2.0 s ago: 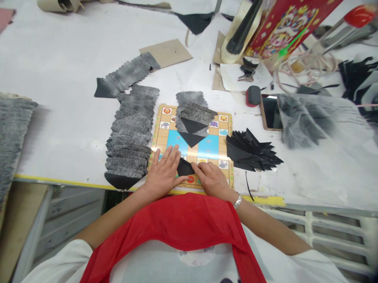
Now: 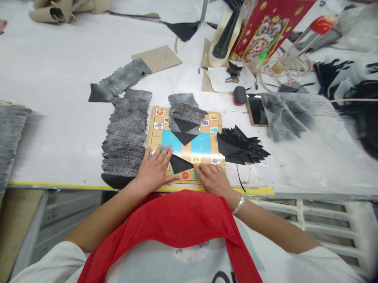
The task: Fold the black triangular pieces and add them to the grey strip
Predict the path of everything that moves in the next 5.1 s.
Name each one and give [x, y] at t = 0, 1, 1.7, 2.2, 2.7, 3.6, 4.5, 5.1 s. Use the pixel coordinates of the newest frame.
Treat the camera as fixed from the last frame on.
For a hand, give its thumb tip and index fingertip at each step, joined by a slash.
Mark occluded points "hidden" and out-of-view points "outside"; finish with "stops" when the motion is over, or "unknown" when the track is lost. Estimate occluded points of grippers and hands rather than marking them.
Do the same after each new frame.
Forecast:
small stack of grey-edged black triangles: [187, 119] [187, 119] [182, 120] [182, 118] [216, 115] [175, 146] stops
black triangular piece: hidden hidden hidden hidden hidden hidden [208, 132] [180, 169]
left hand: [179, 174]/[174, 150] [189, 153]/[187, 146] [179, 136]/[177, 139] [171, 129]/[173, 121] [172, 130]/[171, 118] [173, 162]/[175, 158] [174, 163]/[174, 156] [173, 179]/[178, 172]
right hand: [200, 176]/[194, 167] [194, 139]/[194, 137] [184, 114]/[180, 107] [191, 117]/[186, 118] [218, 109]/[214, 105] [181, 157]/[181, 153] [217, 135]/[212, 138] [181, 175]/[187, 178]

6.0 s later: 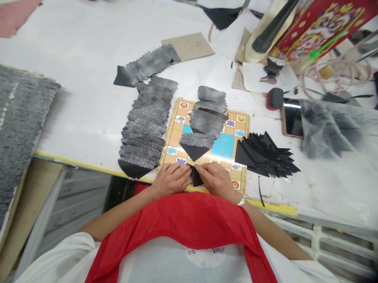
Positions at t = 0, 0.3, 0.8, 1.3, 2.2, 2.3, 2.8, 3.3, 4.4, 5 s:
left hand: [189, 180]/[192, 172] [188, 180]/[190, 174] [180, 170]/[184, 168] [182, 174]/[185, 172] [188, 177]/[187, 163] [189, 177]/[187, 163] [190, 178]/[193, 164] [196, 186]/[196, 167] [200, 197]/[207, 176] [202, 199]/[208, 177]
right hand: [201, 174]/[195, 167] [197, 173]/[192, 168] [195, 170]/[192, 167] [196, 169]/[193, 166] [195, 174]/[189, 165] [195, 174]/[190, 165] [200, 176]/[193, 168] [209, 183]/[201, 176] [215, 189]/[209, 181] [218, 188]/[211, 182]

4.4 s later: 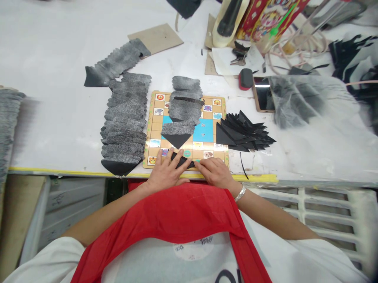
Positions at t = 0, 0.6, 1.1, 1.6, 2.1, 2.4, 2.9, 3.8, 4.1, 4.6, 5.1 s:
black triangular piece: hidden hidden hidden hidden hidden hidden hidden hidden [143, 110] [176, 156] [174, 156]
left hand: [188, 180]/[191, 160] [190, 182]/[192, 160] [191, 181]/[195, 162] [191, 181]/[195, 161] [182, 179]/[182, 158] [186, 180]/[183, 155] [174, 148]/[176, 149] [174, 137]/[175, 141] [137, 117]/[142, 117] [171, 164]/[173, 158] [169, 164]/[171, 155]
right hand: [200, 170]/[194, 164] [202, 168]/[196, 165] [205, 168]/[198, 162] [206, 167]/[198, 162] [201, 170]/[196, 164] [198, 164]/[199, 164] [198, 146]/[193, 143] [186, 144]/[186, 142] [191, 135]/[190, 132] [184, 147]/[183, 146] [173, 153]/[176, 151]

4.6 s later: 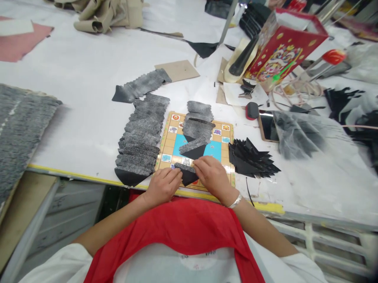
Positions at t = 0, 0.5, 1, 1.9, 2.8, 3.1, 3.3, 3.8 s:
left hand: [181, 181]/[183, 175] [178, 180]/[181, 172] [177, 180]/[178, 172] [180, 180]/[179, 165] [185, 182]/[185, 166] [186, 184]/[184, 165] [187, 186]/[187, 168] [190, 196]/[188, 170]
right hand: [195, 166]/[194, 165] [183, 170]/[186, 169] [186, 171]/[181, 167] [184, 176]/[180, 168] [185, 177]/[181, 171] [195, 181]/[190, 174] [196, 182]/[191, 176] [201, 186]/[196, 179]

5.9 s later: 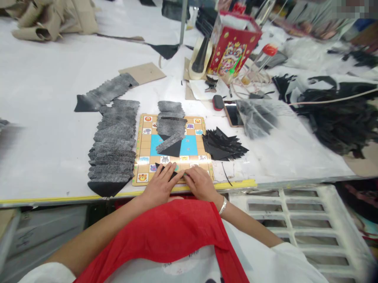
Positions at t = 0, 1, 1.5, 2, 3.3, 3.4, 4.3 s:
black triangular piece: [170, 173] [196, 152] [191, 151] stops
black triangular piece: hidden hidden hidden [117, 116] [168, 171] stops
left hand: [180, 193]/[183, 171] [170, 157]/[173, 158] [164, 151]/[167, 151] [121, 133]/[121, 126] [162, 177]/[164, 168] [162, 177]/[164, 168] [167, 180]/[164, 164]
right hand: [186, 175]/[184, 174] [197, 154]/[192, 150] [175, 157]/[172, 153] [176, 149]/[175, 148] [170, 165]/[173, 166] [170, 166]/[171, 167] [169, 172]/[165, 167]

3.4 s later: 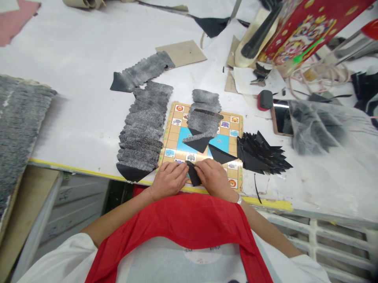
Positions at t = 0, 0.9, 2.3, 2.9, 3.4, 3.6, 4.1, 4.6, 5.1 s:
black triangular piece: [193, 173] [192, 175] [199, 178] [202, 179] [200, 176] [201, 177] [199, 175] [199, 176] [209, 179]
left hand: [186, 178]/[189, 169] [191, 182]/[191, 164] [200, 191]/[201, 168] [204, 193]/[202, 168] [207, 197]/[208, 173] [206, 198]/[208, 173] [204, 197]/[210, 177] [199, 189]/[212, 180] [208, 195]/[213, 171]
right hand: [197, 168]/[196, 168] [195, 174]/[190, 167] [212, 184]/[207, 175] [213, 186]/[208, 177] [213, 186]/[209, 178] [217, 188]/[213, 180] [220, 189]/[213, 181] [219, 192]/[212, 183] [216, 181]/[216, 179]

